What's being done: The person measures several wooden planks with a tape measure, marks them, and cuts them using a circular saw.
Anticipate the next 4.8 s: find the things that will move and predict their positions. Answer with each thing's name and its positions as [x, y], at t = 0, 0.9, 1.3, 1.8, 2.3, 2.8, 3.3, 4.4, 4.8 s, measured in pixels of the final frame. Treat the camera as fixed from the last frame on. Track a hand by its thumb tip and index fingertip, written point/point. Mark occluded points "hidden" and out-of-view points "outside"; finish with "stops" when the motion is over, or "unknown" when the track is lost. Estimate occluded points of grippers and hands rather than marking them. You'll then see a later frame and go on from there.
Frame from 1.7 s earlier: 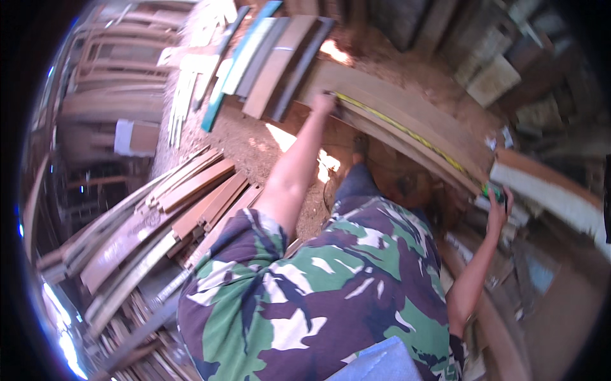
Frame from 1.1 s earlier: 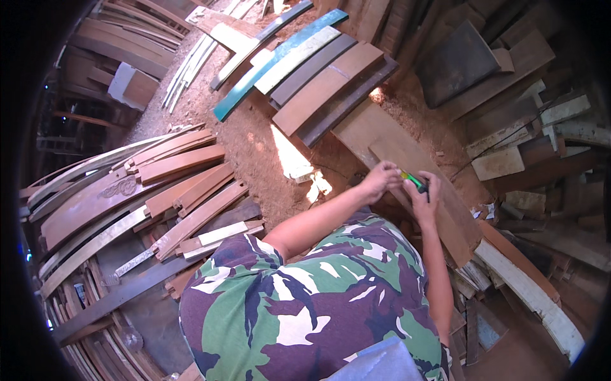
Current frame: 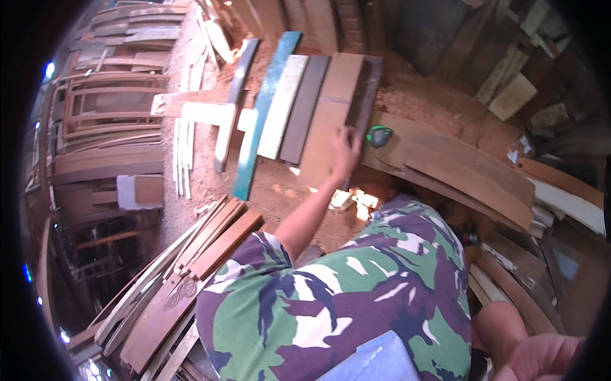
light brown plank: [465, 181] [465, 181] [465, 181] [465, 181] [465, 181] [465, 181] [482, 187] [514, 201] [511, 203]
dark brown plank: [365, 107] [371, 120] [376, 122] [372, 122] [368, 120] [365, 119] [373, 123] stops
red circular saw: [468, 234] [468, 234] [468, 234] [468, 234] [468, 234] [468, 234] [468, 234] [508, 281] [531, 260]
left hand: [360, 141]/[355, 134] [346, 158]/[332, 137] [344, 160]/[329, 141] [368, 179]/[355, 158] [365, 181]/[353, 161] [360, 180]/[352, 159] [440, 183]/[459, 165] [491, 204]/[503, 180] [494, 205]/[499, 179]

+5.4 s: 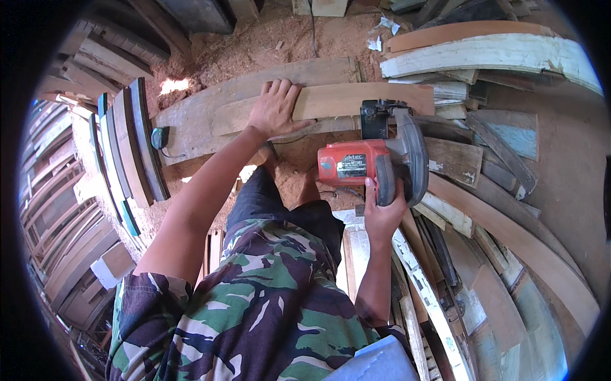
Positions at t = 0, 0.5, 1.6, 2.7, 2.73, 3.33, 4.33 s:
light brown plank: [327, 101] [321, 102] [315, 104] [309, 105] [307, 105] [266, 109] [148, 136]
red circular saw: [378, 160] [374, 147] [373, 126] [370, 92] [369, 92] [414, 127] [416, 255]
left hand: [311, 122]/[299, 87] [311, 122]/[301, 87] [308, 125]/[305, 89] [307, 126]/[306, 91] [308, 126]/[306, 92] [297, 112]/[285, 75] [160, 124]/[143, 124]
right hand: [369, 180]/[380, 178] [370, 169]/[380, 171] [371, 155]/[383, 152] [378, 116]/[389, 107] [378, 116]/[389, 106] [426, 145]/[439, 134] [432, 266]/[437, 262]

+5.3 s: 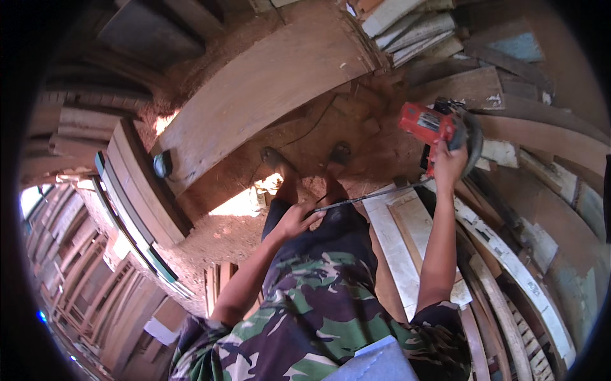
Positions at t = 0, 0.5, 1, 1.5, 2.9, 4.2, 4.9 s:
red circular saw: [440, 131] [412, 150] [404, 144] stops
left hand: [324, 215]/[315, 214] [310, 190]/[310, 185] [306, 173]/[305, 170] [336, 94]/[342, 74] [360, 71]/[351, 65] [159, 252]/[154, 257] [159, 246]/[153, 254]
right hand: [443, 138]/[448, 128] [394, 146]/[402, 142] [373, 139]/[379, 131] [374, 98]/[389, 89] [357, 205]/[365, 200] [325, 135]/[328, 127] [341, 130]/[343, 122]

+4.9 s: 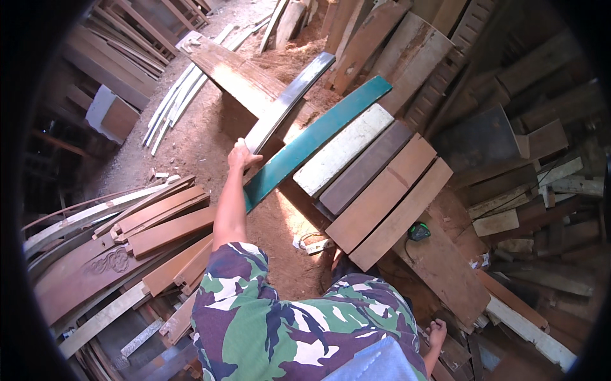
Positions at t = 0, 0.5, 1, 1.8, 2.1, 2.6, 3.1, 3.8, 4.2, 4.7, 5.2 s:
red circular saw: [394, 332] [394, 332] [394, 332] [394, 332] [394, 332] [394, 332] [386, 338] [462, 347] [464, 338] stops
grey grooved plank: [288, 100] [364, 98] [472, 291] [463, 289] [462, 280] [464, 256] [459, 274] [457, 285] stops
left hand: [261, 157]/[243, 143] [307, 211]/[298, 179] [372, 271]/[393, 247] [440, 279]/[465, 261] [456, 297]/[479, 281] [455, 303]/[476, 277] [455, 300]/[475, 280] [470, 291]/[468, 278] stops
right hand: [433, 322]/[434, 319] [458, 266]/[467, 256] [532, 320]/[536, 316] [481, 318]/[482, 317] [441, 315]/[440, 314] [369, 310]/[372, 310] [387, 339]/[393, 338] [458, 357]/[460, 356] [462, 346]/[462, 347] stops

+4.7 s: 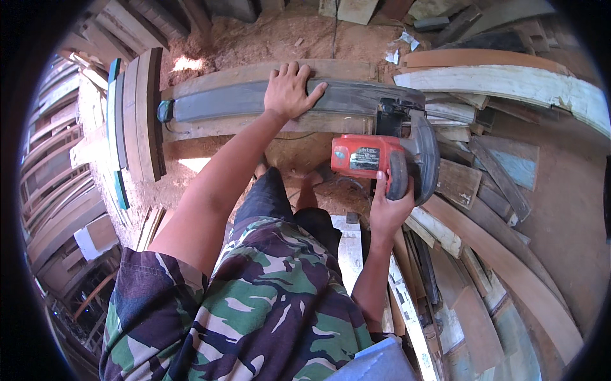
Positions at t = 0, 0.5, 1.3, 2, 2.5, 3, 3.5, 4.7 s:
red circular saw: [389, 155] [387, 149] [392, 130] [393, 116] [394, 100] [404, 127] [368, 254] [367, 169]
grey grooved plank: [301, 97] [300, 97] [296, 95] [291, 94] [290, 95] [291, 94] [280, 88] [292, 57]
left hand: [324, 85]/[309, 74] [325, 87]/[308, 74] [326, 89]/[310, 76] [327, 91]/[310, 78] [328, 91]/[312, 76] [327, 85]/[313, 69] [333, 79]/[312, 61] [299, 71]/[294, 34]
right hand: [381, 171]/[392, 170] [382, 165]/[393, 166] [388, 149]/[399, 148] [392, 134]/[401, 133] [394, 117]/[405, 109] [396, 145]/[410, 136] [363, 255]/[381, 250] [337, 165]/[343, 161]

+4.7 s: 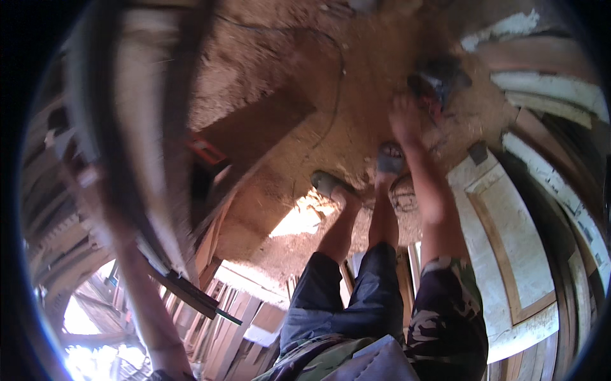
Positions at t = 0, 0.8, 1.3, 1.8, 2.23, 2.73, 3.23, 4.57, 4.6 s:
green and black tape measure: [160, 266] [160, 266] [160, 266] [167, 244] [200, 289] [167, 280] [169, 279] hidden hidden
grey grooved plank: [107, 143] hidden [138, 358] [140, 181] [184, 183] stops
right hand: [400, 114]/[402, 101] [322, 380]/outside outside [188, 251]/[67, 195] [192, 206]/[142, 197] [191, 270]/[173, 239] [197, 257]/[171, 231] unknown

